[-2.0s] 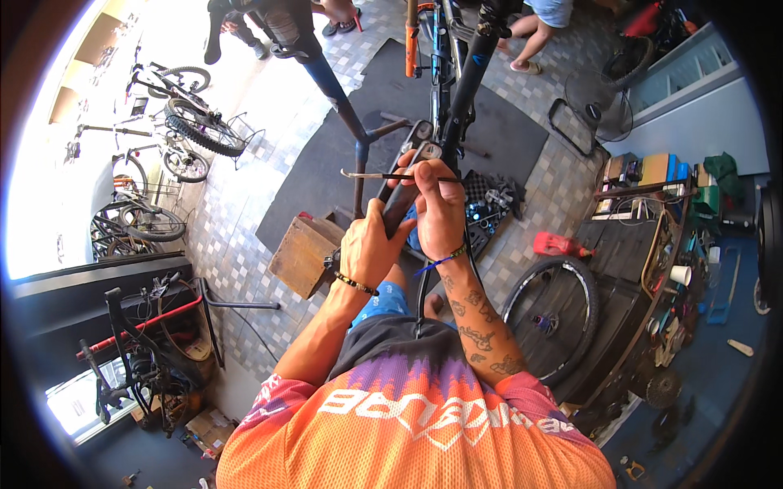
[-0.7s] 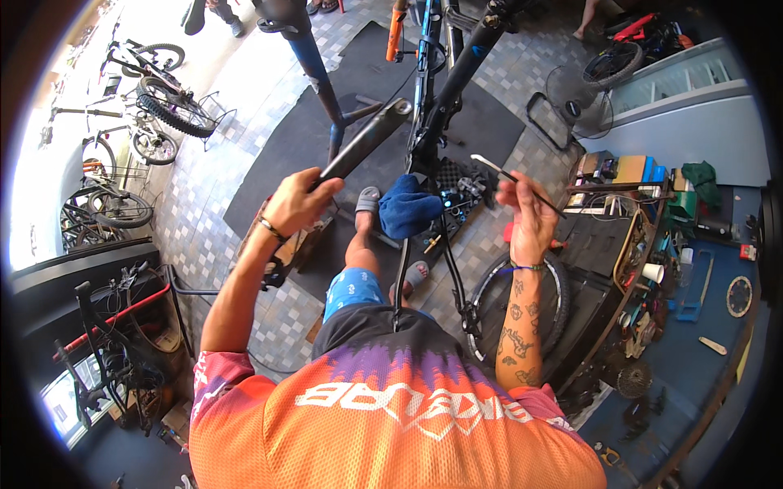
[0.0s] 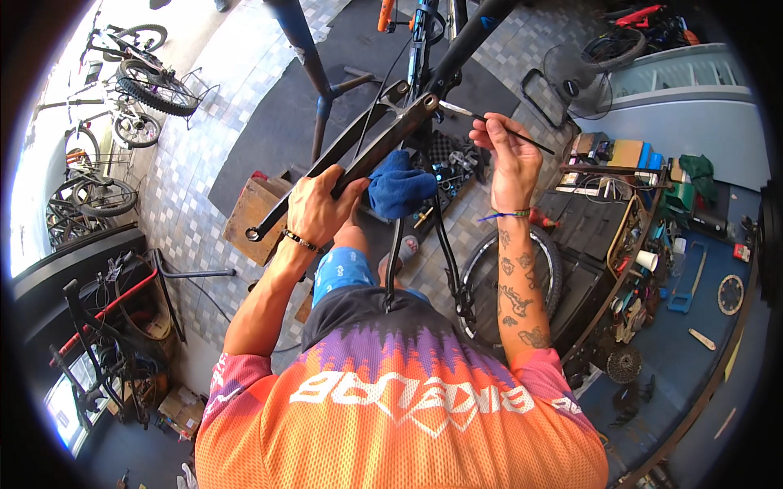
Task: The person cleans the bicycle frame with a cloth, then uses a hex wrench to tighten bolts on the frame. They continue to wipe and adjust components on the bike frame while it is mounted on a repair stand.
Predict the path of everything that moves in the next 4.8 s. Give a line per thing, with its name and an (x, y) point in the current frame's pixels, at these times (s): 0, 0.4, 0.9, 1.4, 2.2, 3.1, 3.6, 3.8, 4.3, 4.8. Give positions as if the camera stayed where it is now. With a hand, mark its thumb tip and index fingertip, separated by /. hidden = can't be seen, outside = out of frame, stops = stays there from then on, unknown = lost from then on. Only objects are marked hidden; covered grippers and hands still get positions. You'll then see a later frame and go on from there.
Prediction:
thin black grease brush: (495, 126) (481, 131) (473, 124) (482, 111) (479, 124) (478, 133) (485, 116) (485, 115) (488, 119) (479, 130)
right hand: (493, 122)/(487, 116) (465, 124)/(468, 117) (455, 119)/(458, 113) (470, 103)/(465, 103) (460, 110)/(467, 110) (455, 119)/(465, 125) (468, 102)/(470, 113) (479, 100)/(472, 114) (474, 104)/(472, 113) (458, 116)/(467, 118)

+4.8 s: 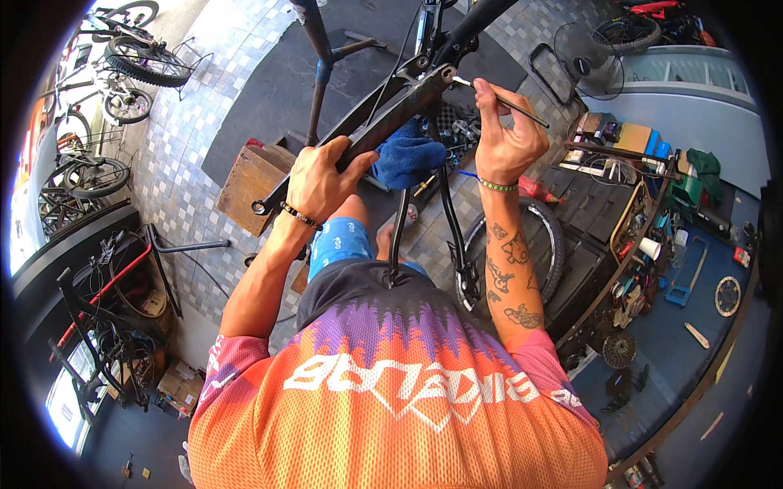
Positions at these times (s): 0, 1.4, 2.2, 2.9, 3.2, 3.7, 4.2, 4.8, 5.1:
black forked bicycle seatstay: (367, 128) (364, 130) (296, 131) (255, 132) (277, 111) (271, 119) (336, 143) (412, 160) (428, 159)
thin black grease brush: (500, 100) (500, 93) (588, 314) hidden hidden hidden hidden hidden hidden
left hand: (373, 156)/(348, 160) (371, 156)/(345, 162) (300, 113)/(275, 90) (267, 94)/(252, 81) (284, 95)/(264, 68) (277, 76)/(275, 73) (328, 103)/(345, 107) (394, 114)/(402, 116) (412, 119)/(414, 125)
right hand: (479, 84)/(487, 87) (484, 81)/(481, 79) (588, 311)/(580, 304) (611, 287)/(613, 281) (611, 277)/(607, 272) (582, 292)/(576, 296) (516, 194)/(512, 193) (456, 120)/(437, 122) (458, 129)/(446, 130)

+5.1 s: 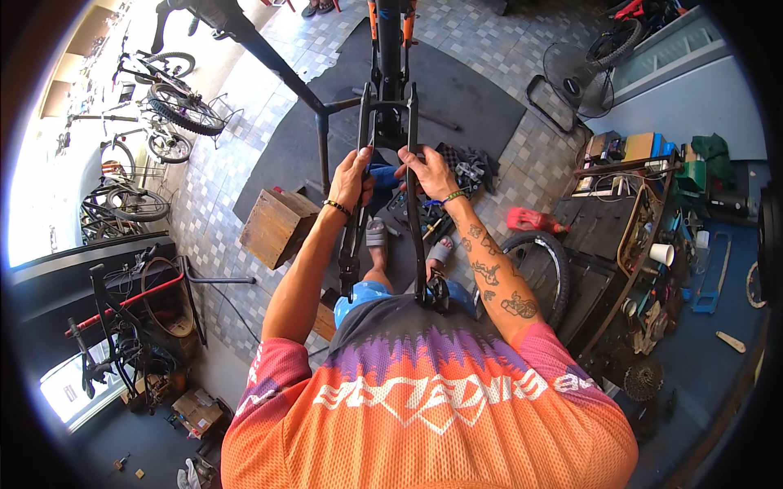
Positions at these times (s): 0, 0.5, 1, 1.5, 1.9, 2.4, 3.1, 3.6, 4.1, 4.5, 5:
black forked bicycle seatstay: (385, 181) (388, 190) (385, 201) (387, 197) (380, 197) (384, 201) (366, 192) (382, 173) (382, 176) (386, 177) (390, 178)
left hand: (365, 148)/(375, 154) (370, 155)/(376, 165) (377, 165)/(368, 170) (381, 175)/(364, 154) (365, 166)/(352, 157) (372, 165)/(359, 161) (348, 163)/(348, 167) (361, 152)/(361, 150) (365, 156)/(363, 152) (368, 157)/(364, 153) (369, 163)/(362, 155)
right hand: (401, 149)/(403, 155) (402, 155)/(406, 167) (399, 174)/(408, 183) (395, 180)/(408, 181) (392, 170)/(412, 168) (398, 171)/(414, 175) (406, 83)/(417, 95) (418, 66)/(417, 73) (412, 61)/(410, 57) (412, 83)/(409, 54) (416, 84)/(410, 60)

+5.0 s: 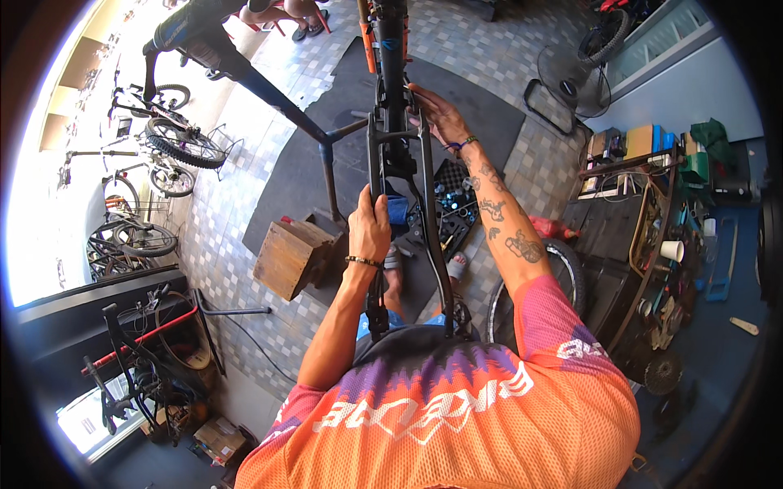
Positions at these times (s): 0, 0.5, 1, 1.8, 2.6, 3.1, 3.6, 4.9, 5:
black forked bicycle seatstay: (404, 210) (403, 209) (396, 229) (361, 224) (332, 221) (328, 224) (341, 230) (404, 219) (403, 213)
left hand: (382, 196)/(373, 188) (383, 196)/(373, 187) (375, 207)/(371, 203) (350, 206)/(352, 212) (324, 194)/(317, 208) (321, 194)/(321, 198) (330, 205)/(330, 210) (379, 205)/(373, 195) (382, 204)/(373, 193)
right hand: (421, 111)/(412, 85) (422, 103)/(411, 86) (415, 113)/(413, 95) (453, 124)/(455, 118) (613, 369)/(614, 370) (605, 368)/(608, 365) (602, 368)/(604, 368) (404, 123)/(403, 114) (395, 113)/(394, 108)

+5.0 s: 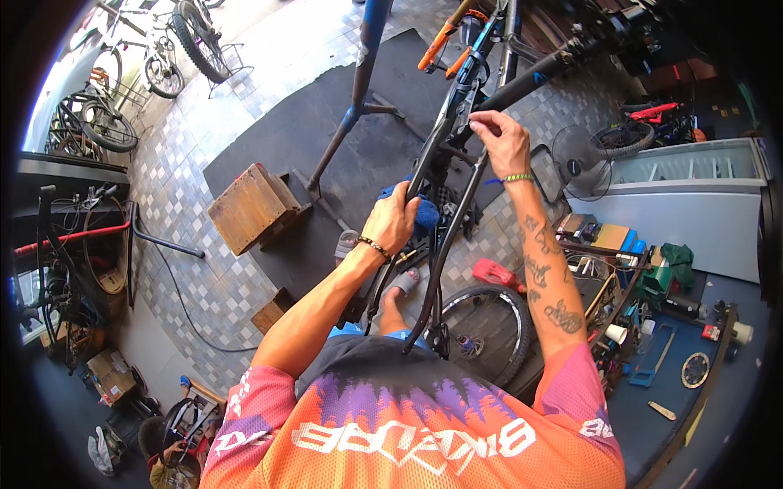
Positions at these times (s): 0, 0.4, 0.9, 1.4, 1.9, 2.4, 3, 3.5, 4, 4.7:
black forked bicycle seatstay: (431, 218) (434, 218) (434, 219) (431, 225) (424, 225) (416, 225) (415, 225) (411, 226) (411, 226) (400, 230)
small metal pivot washer: (471, 120) (458, 115) (475, 112) (482, 136) hidden hidden hidden hidden hidden (471, 156)
left hand: (416, 200)/(406, 184) (419, 200)/(411, 188) (419, 203)/(410, 190) (421, 208)/(414, 195) (418, 210)/(413, 197) (416, 210)/(411, 197) (413, 210)/(409, 198) (411, 212)/(408, 200) (411, 216)/(406, 203) (405, 228)/(403, 207)
right hand: (473, 125)/(473, 119) (462, 115)/(461, 111) (477, 106)/(470, 112) (490, 139)/(483, 139) (468, 132)/(479, 141) (468, 132)/(476, 143) (468, 133)/(474, 145) (466, 133)/(471, 147) (469, 137)/(472, 151) (467, 152)/(465, 167)

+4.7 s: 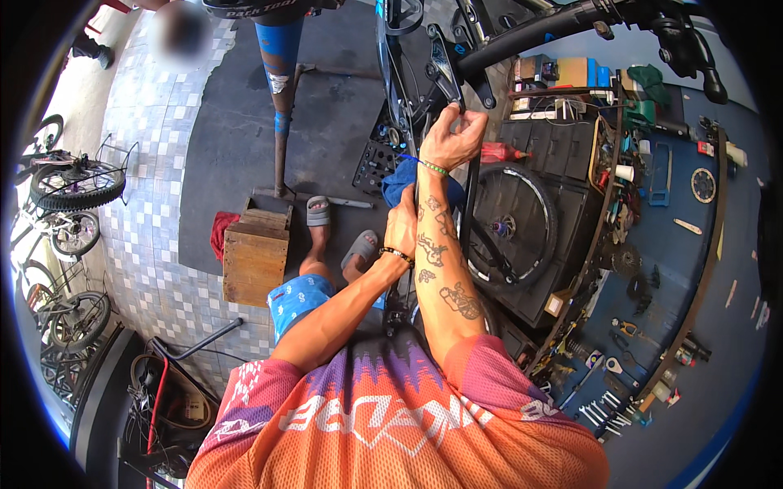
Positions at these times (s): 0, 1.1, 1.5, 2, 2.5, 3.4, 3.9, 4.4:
small metal pivot washer: (460, 106) (459, 105) (459, 105) (458, 101) (464, 110) (474, 125) hidden hidden
left hand: (434, 206)/(413, 182) (424, 191)/(411, 179) (423, 191)/(411, 178) (423, 191)/(410, 177) (423, 192)/(411, 178) (415, 194)/(404, 181) (413, 197)/(403, 188) (407, 178)/(404, 186)
right hand: (455, 103)/(460, 120) (452, 97)/(464, 110) (452, 102)/(465, 110) (452, 98)/(463, 108) (453, 95)/(462, 105) (472, 127)/(478, 122) (483, 120)/(479, 116) (462, 174)/(455, 173)

